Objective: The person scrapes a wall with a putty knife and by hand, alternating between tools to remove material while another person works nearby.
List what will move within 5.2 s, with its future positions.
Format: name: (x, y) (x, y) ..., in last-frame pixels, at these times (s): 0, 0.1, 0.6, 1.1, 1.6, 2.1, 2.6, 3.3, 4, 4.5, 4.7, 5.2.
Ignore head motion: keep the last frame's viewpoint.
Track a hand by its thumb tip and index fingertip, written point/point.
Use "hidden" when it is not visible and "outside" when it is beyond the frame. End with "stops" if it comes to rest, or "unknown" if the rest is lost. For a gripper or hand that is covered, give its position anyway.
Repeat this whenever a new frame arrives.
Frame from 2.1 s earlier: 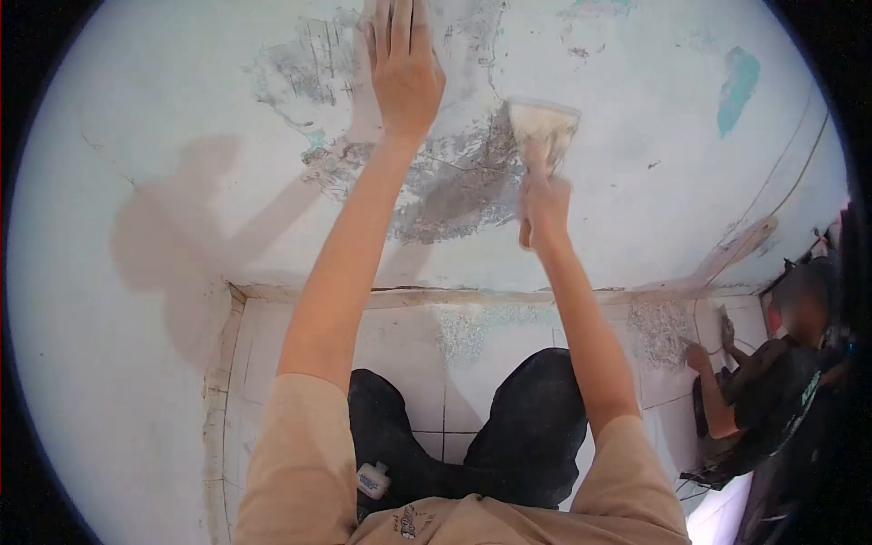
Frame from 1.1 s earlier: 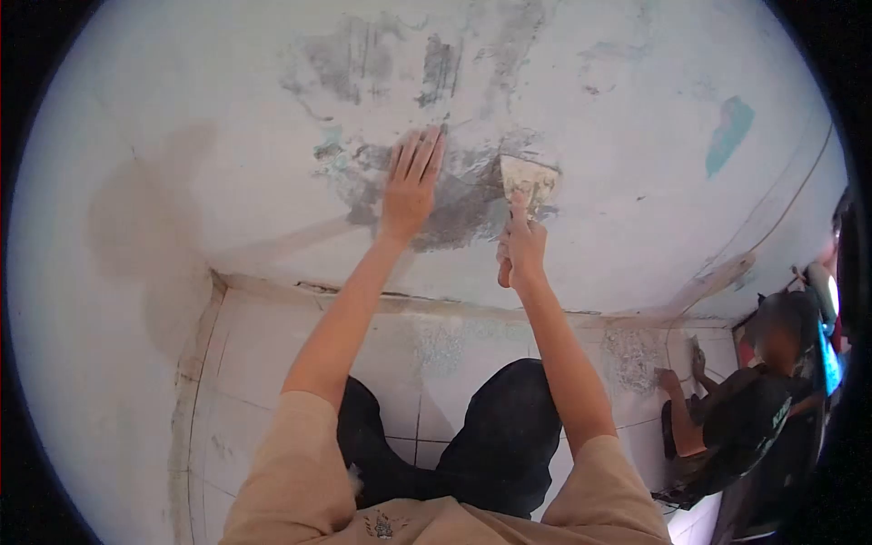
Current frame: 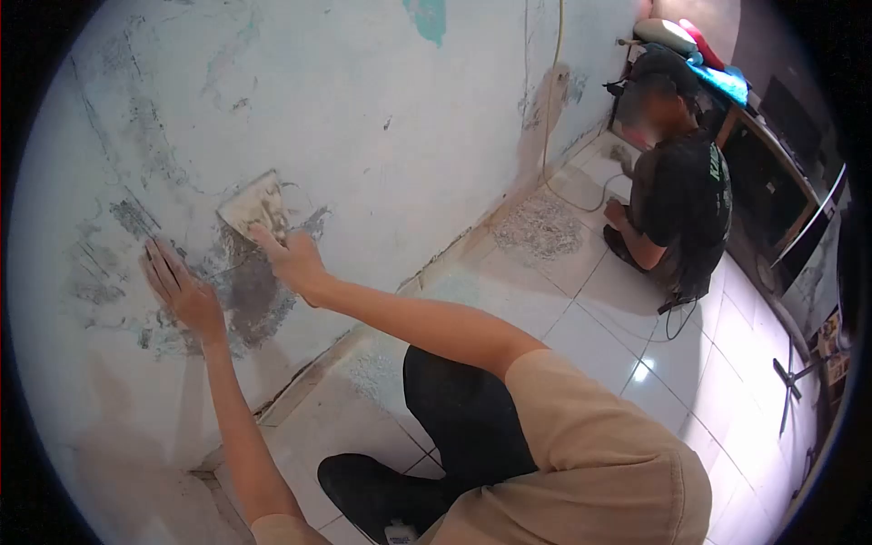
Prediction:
putty knife with wooden handle: (264, 225) (238, 181) (272, 243) (258, 215) (232, 198) (194, 152) (213, 175) (274, 264) (232, 201) (237, 262) (235, 294) (294, 341)
dusty sanding block: hidden hidden hidden hidden hidden hidden hidden hidden hidden (234, 371) (248, 380) (369, 418)
left hand: (176, 260)/(160, 235) (165, 248)/(150, 220) (184, 267)/(163, 243) (163, 241)/(141, 218) (120, 206)/(98, 176) (111, 205)/(84, 182) (122, 212)/(101, 183) (100, 177)/(81, 157) (105, 195)/(83, 177) (213, 371)/(213, 347) (225, 371)/(226, 353) (359, 406)/(360, 397)
right hand: (255, 232)/(272, 267) (230, 186)/(243, 215) (269, 247)/(286, 287) (251, 221)/(263, 252) (218, 200)/(238, 234) (187, 145)/(204, 187) (202, 183)/(223, 218) (268, 265)/(284, 305) (230, 204)/(242, 246) (240, 278)/(268, 285) (244, 305)/(275, 304) (311, 347)/(321, 333)

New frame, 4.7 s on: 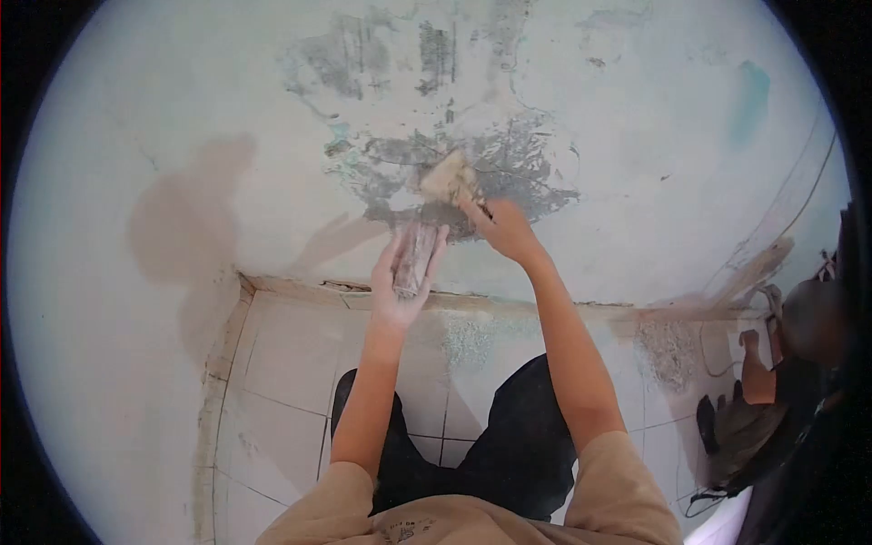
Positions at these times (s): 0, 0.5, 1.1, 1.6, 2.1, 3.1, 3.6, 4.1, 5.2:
putty knife with wooden handle: (459, 188) (464, 266) (433, 242) (469, 236) (459, 224) (483, 245) (488, 231) (481, 231) (491, 227)
dusty sanding block: (414, 260) (438, 372) (430, 366) (428, 372) (427, 371) (427, 376) stops
left hand: (402, 236)/(416, 223) (442, 357)/(447, 351) (428, 349)/(435, 341) (425, 354)/(433, 348) (427, 351)/(431, 346) (428, 353)/(432, 349) stops
right hand: (463, 203)/(481, 227) (474, 283)/(490, 280) (453, 234)/(453, 211) (471, 165)/(461, 181) (411, 235)/(433, 240) (410, 238)/(426, 246) (413, 243)/(431, 248) (390, 244)/(412, 247) (386, 250)/(421, 241)

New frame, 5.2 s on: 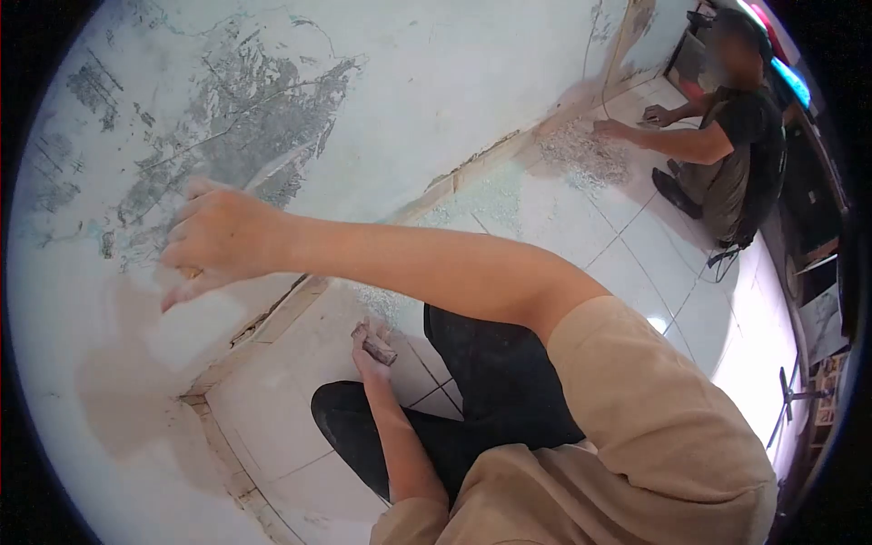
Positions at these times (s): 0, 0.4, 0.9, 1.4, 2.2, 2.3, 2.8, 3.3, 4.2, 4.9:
putty knife with wooden handle: (259, 181) (257, 180) (261, 196) (258, 198) (263, 188) (285, 183) (259, 190) (299, 178) (268, 183) (291, 181)
right hand: (177, 311)/(202, 266) (181, 317)/(200, 270) (190, 300)/(210, 259) (190, 293)/(214, 254) (190, 283)/(216, 240) (193, 277)/(220, 234) (182, 283)/(210, 239) (193, 257)/(229, 220) (175, 279)/(206, 233) (183, 266)/(222, 223)

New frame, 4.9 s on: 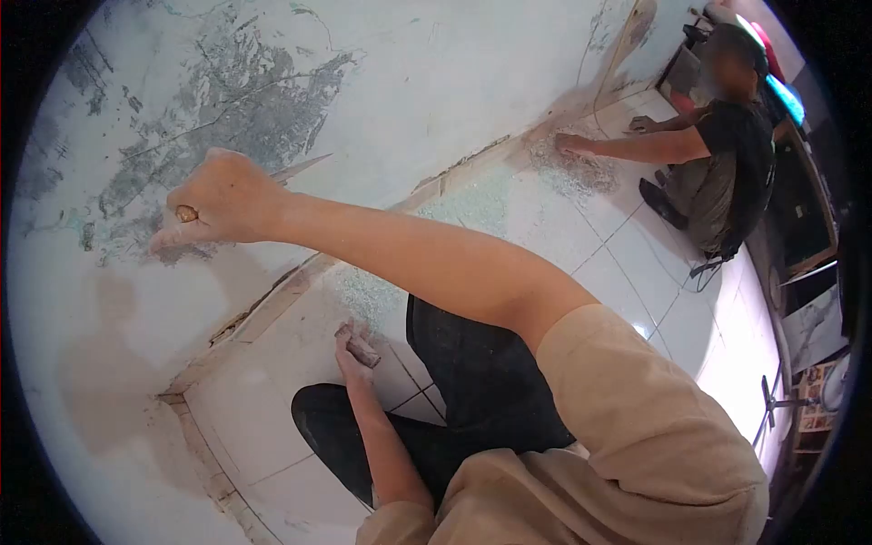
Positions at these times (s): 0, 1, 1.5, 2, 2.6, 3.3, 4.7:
putty knife with wooden handle: (279, 177) (284, 174) (268, 176) (294, 167) (291, 176) stops
right hand: (164, 263)/(205, 218) (168, 282)/(202, 236) (156, 252)/(201, 232) (187, 226)/(219, 216) (182, 229)/(213, 221) (188, 230)/(220, 221) (190, 235)/(219, 223)

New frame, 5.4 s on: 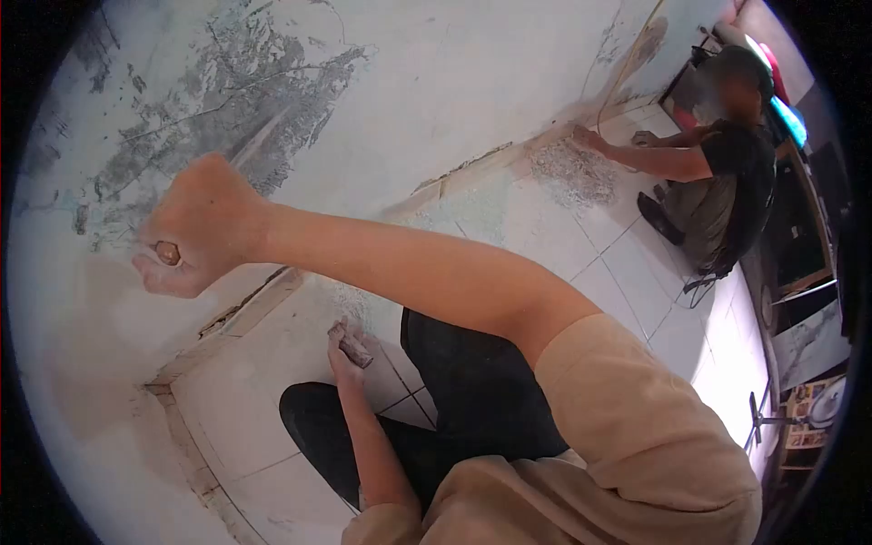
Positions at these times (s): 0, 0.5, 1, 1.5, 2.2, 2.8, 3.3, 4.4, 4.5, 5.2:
putty knife with wooden handle: (241, 157) (262, 167) (255, 165) (261, 162) (282, 158) (290, 157) (291, 157) (249, 171) (269, 166) (267, 169)
right hand: (151, 256)/(189, 243) (177, 253)/(203, 244) (165, 249)/(191, 243) (166, 237)/(195, 234) (177, 212)/(214, 212) (184, 214)/(218, 208) (188, 213)/(221, 207) (164, 260)/(190, 251) (173, 249)/(198, 245) (168, 246)/(193, 237)

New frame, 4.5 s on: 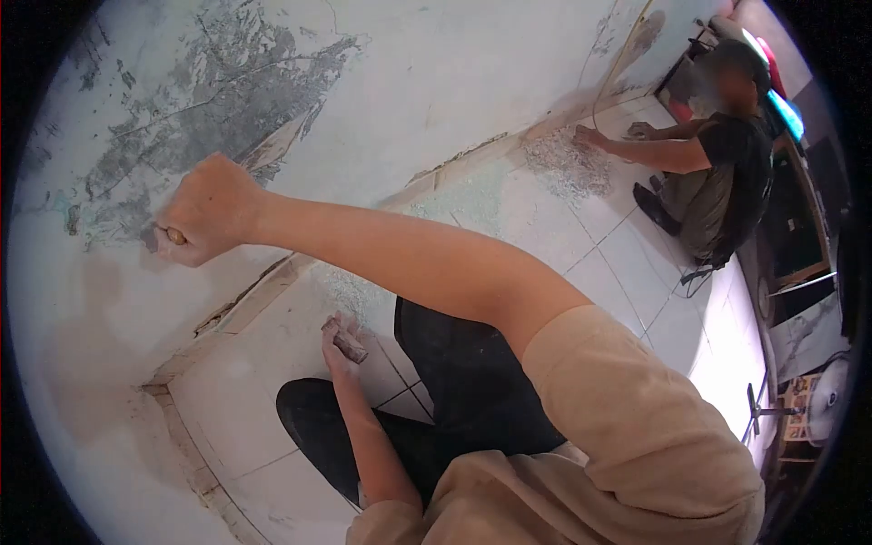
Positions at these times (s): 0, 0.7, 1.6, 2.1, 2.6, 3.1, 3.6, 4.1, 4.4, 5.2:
putty knife with wooden handle: (260, 158) (258, 161) (240, 175) (231, 179) (254, 165) (278, 162) (263, 161) (270, 159) (287, 158) (305, 160)
right hand: (164, 246)/(189, 240) (159, 243)/(184, 233) (150, 269)/(173, 244) (152, 269)/(167, 250) (149, 254)/(180, 225) (159, 233)/(195, 209) (141, 245)/(181, 217) (160, 235)/(190, 215) (175, 206)/(202, 198) (205, 186)/(224, 184)

